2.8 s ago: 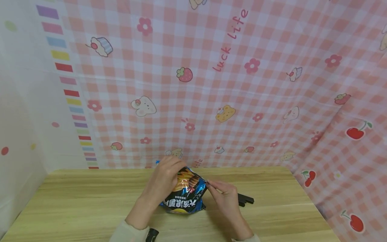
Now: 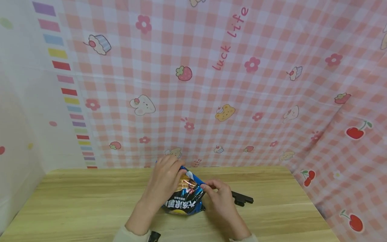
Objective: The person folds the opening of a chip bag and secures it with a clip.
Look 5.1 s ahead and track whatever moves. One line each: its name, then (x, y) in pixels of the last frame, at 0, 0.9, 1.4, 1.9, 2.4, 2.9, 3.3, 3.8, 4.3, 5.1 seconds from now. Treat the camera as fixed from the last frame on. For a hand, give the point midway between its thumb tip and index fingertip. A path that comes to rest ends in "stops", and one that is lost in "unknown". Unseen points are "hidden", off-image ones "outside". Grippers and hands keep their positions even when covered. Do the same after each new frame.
black bag clip: (241, 198) (241, 198) (241, 198) (241, 198) (241, 198) (241, 198) (239, 197) (239, 196) (239, 191) (235, 182)
right hand: (200, 183) (202, 183) (202, 181) (206, 179) (220, 184) (230, 193) (233, 198) (232, 197) (235, 189) (232, 181)

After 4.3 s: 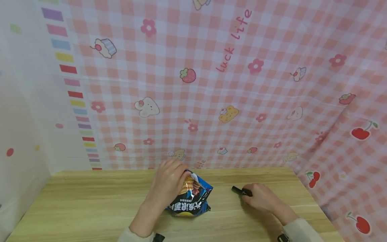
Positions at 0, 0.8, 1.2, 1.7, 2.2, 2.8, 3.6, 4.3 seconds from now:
black bag clip: (244, 192) (240, 183) (236, 180) (228, 179) (220, 180) (212, 181) (204, 178) (198, 175)
right hand: (239, 191) (235, 182) (233, 179) (228, 178) (220, 180) (212, 180) (205, 178) (200, 175)

